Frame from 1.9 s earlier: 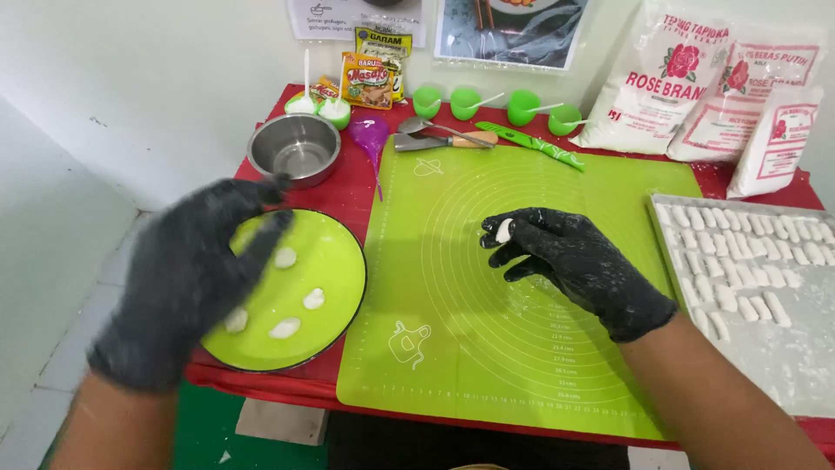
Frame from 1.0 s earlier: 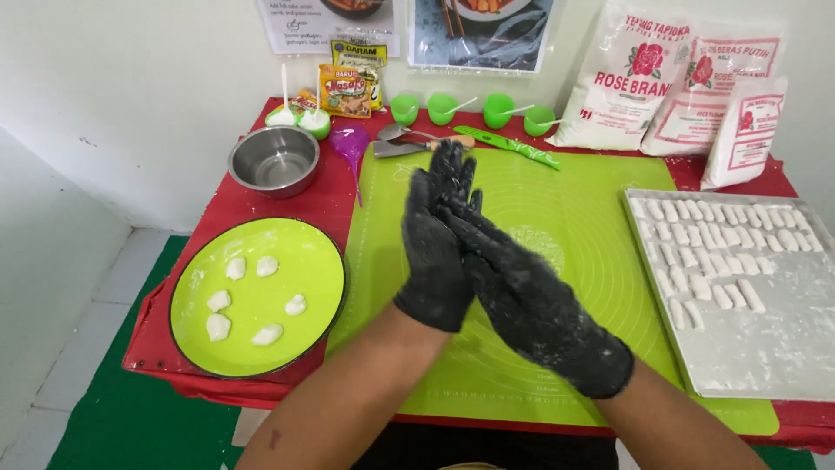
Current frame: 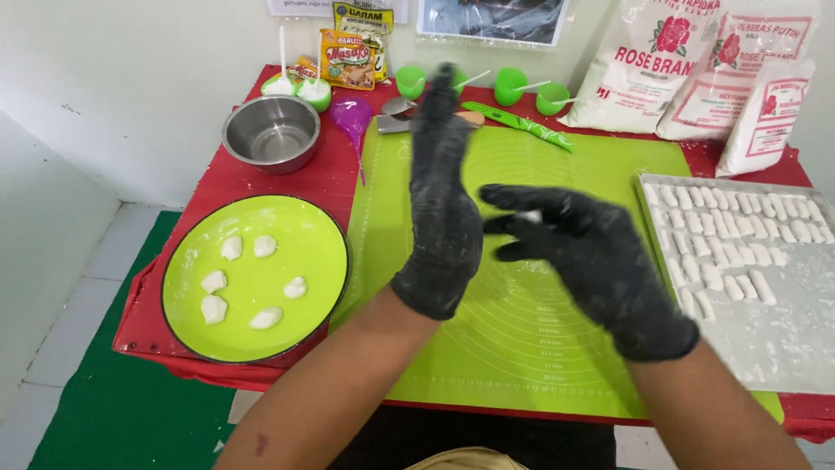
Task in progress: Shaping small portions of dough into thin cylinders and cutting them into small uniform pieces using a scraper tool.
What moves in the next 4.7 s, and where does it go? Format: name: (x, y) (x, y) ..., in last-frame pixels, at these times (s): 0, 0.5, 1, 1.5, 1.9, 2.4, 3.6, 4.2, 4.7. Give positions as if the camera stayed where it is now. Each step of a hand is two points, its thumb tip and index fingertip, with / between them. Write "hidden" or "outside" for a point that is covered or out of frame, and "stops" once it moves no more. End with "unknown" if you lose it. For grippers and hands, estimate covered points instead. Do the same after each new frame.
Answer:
small white dough piece: (528, 217) (515, 231) (503, 242) (508, 241) (508, 241) (508, 241) hidden hidden hidden
left hand: (459, 136)/(445, 83) (487, 308)/(471, 249) (484, 312)/(470, 253) (482, 312)/(473, 254) (479, 314)/(475, 256) (482, 313)/(464, 247) (479, 309)/(455, 248) stops
right hand: (510, 227)/(491, 199) (520, 242)/(504, 226) (522, 252)/(502, 229) (667, 312)/(688, 297) (711, 357)/(718, 350) (605, 338)/(619, 289) (485, 311)/(487, 246) (456, 183)/(441, 144) (529, 359)/(524, 291)

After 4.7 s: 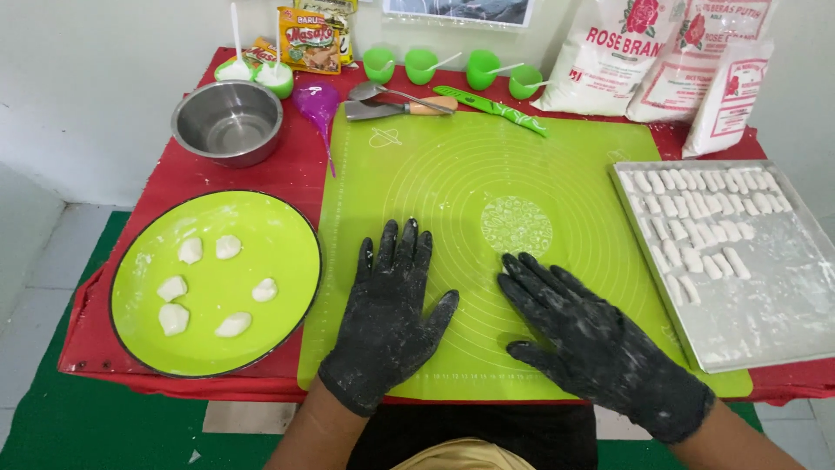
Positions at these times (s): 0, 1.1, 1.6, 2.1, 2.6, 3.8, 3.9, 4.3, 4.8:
small white dough piece: hidden hidden (517, 255) hidden hidden (511, 240) (510, 239) (510, 239) (520, 250)
right hand: (510, 344)/(502, 275) (434, 222)/(424, 175) (533, 308)/(529, 251) (438, 218)/(425, 166) (433, 206)/(422, 156) (506, 257)/(517, 207) (506, 261)/(513, 207) (505, 254)/(510, 204) (538, 282)/(527, 249)

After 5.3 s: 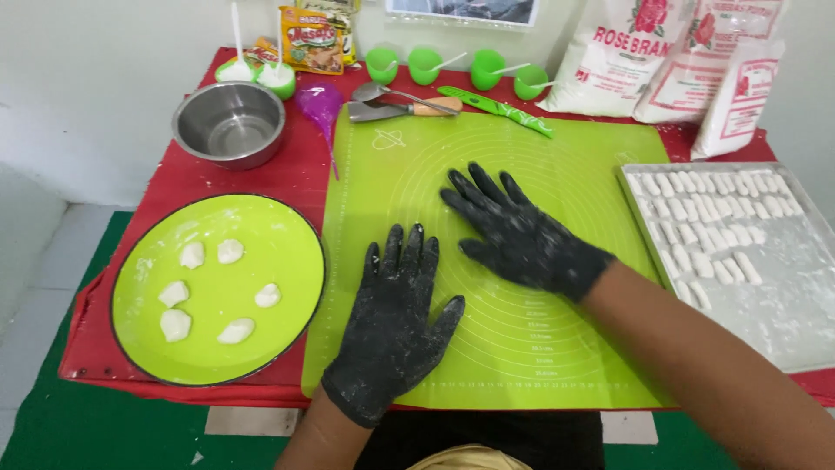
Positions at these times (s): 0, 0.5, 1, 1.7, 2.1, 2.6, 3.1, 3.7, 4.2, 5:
metal scraper with wooden handle: (406, 110) (406, 110) (406, 110) (406, 110) (396, 105) (420, 120) (608, 203) (580, 200) (576, 203) (572, 208)
left hand: (460, 300)/(435, 239) (458, 300)/(433, 239) (459, 300)/(438, 240) (459, 301)/(433, 239) (456, 298)/(431, 238) (459, 300)/(433, 239) (474, 314)/(478, 263) (513, 321)/(501, 255) stops
right hand: (462, 243)/(445, 191) (464, 196)/(428, 171) (569, 289)/(570, 233) (452, 150)/(438, 125) (418, 104)/(410, 102) (442, 123)/(431, 118) (625, 197)/(606, 188) (591, 198)/(573, 192) (587, 204)/(570, 195) (589, 206)/(570, 196)

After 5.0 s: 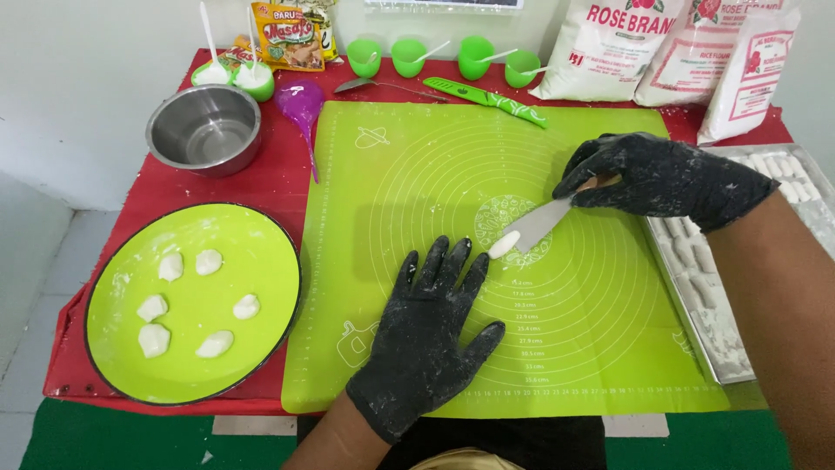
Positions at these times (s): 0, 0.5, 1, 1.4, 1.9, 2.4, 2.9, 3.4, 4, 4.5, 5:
small white dough piece: (504, 244) (504, 245) (505, 243) (501, 246) (504, 244) (498, 247) (503, 244) (498, 284) (564, 276) (833, 289) (773, 297)
metal scraper with wooden handle: (561, 204) (560, 208) (561, 210) (553, 217) (554, 217) (547, 222) (552, 226) (563, 281) (633, 297) outside (831, 352)
left hand: (500, 326)/(485, 257) (500, 326)/(488, 257) (502, 325)/(488, 255) (504, 324)/(489, 254) (500, 323)/(483, 250) (502, 324)/(487, 253) (492, 306)/(468, 235) (504, 310)/(500, 267) (523, 340)/(505, 252) (508, 335)/(514, 282) (507, 335)/(514, 286)
right hand: (582, 199)/(561, 190) (578, 204)/(556, 195) (582, 207)/(560, 197) (572, 214)/(549, 205) (579, 215)/(556, 204) (566, 220)/(542, 211) (576, 226)/(550, 214) (578, 283)/(555, 261) (648, 307)/(632, 280) outside (821, 370)/(829, 346)

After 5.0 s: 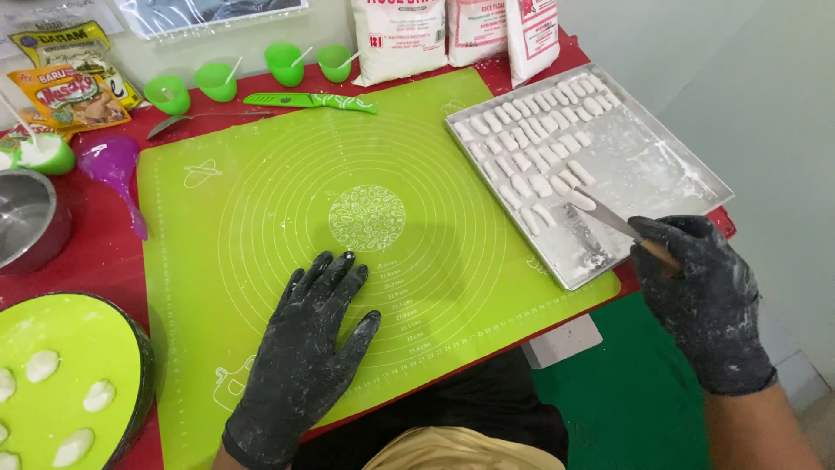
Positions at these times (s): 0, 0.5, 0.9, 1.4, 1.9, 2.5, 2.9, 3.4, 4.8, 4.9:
small white dough piece: (582, 201) (563, 211) (569, 204) (578, 194) (580, 195) (584, 197) (586, 199) (576, 200) (570, 214) (568, 216)
metal scraper with wooden handle: (630, 231) (610, 232) (609, 231) (635, 219) (655, 161) (630, 136) (614, 142) (599, 151) stops
left hand: (373, 318)/(365, 272) (372, 320)/(365, 273) (373, 319)/(365, 272) (421, 321)/(416, 258) (617, 170)/(629, 130) (627, 148)/(632, 115) (615, 153)/(616, 129) (607, 163)/(601, 134) (603, 161)/(597, 145) (605, 159)/(597, 146)
right hand: (639, 246)/(639, 225) (635, 252)/(623, 230) (636, 248)/(622, 229) (640, 234)/(640, 207) (667, 181)/(660, 145) (653, 134)/(633, 103) (630, 143)/(612, 111) (625, 148)/(606, 111) (576, 239)/(579, 197) (571, 253)/(576, 203)

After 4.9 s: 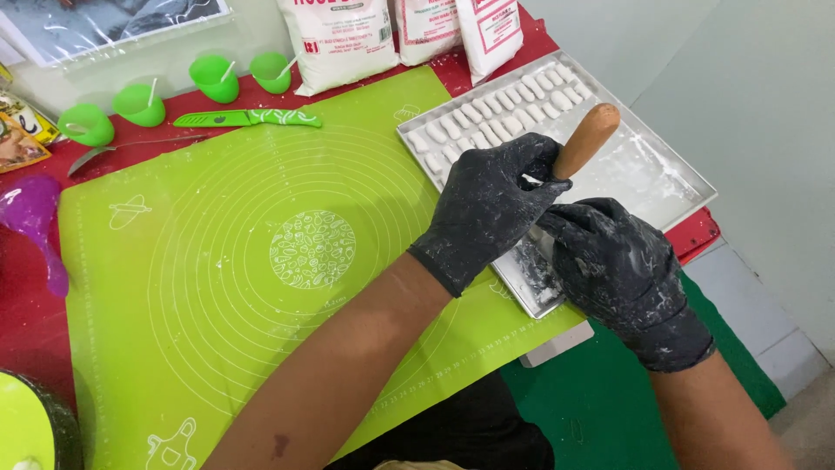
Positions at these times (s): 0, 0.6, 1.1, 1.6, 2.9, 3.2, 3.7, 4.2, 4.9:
small white dough piece: (536, 235) (534, 230) (529, 225) hidden hidden hidden (525, 223) stops
metal scraper with wooden handle: (557, 176) (553, 169) (544, 149) (548, 143) (540, 134) (541, 133) (533, 129) stops
left hand: (567, 180)/(558, 164) (562, 175)/(558, 156) (550, 155)/(546, 127) (556, 148)/(552, 120) (550, 142)/(544, 116) (551, 141)/(542, 118) (540, 141)/(535, 120) (540, 141)/(535, 117) (536, 139)/(534, 113)
right hand: (542, 275)/(545, 220) (539, 262)/(539, 219) (529, 238)/(533, 203) (523, 224)/(532, 211) (520, 220)/(528, 208) (528, 220)/(532, 210) (533, 242)/(543, 218) (552, 239)/(545, 220) (553, 240)/(534, 206)

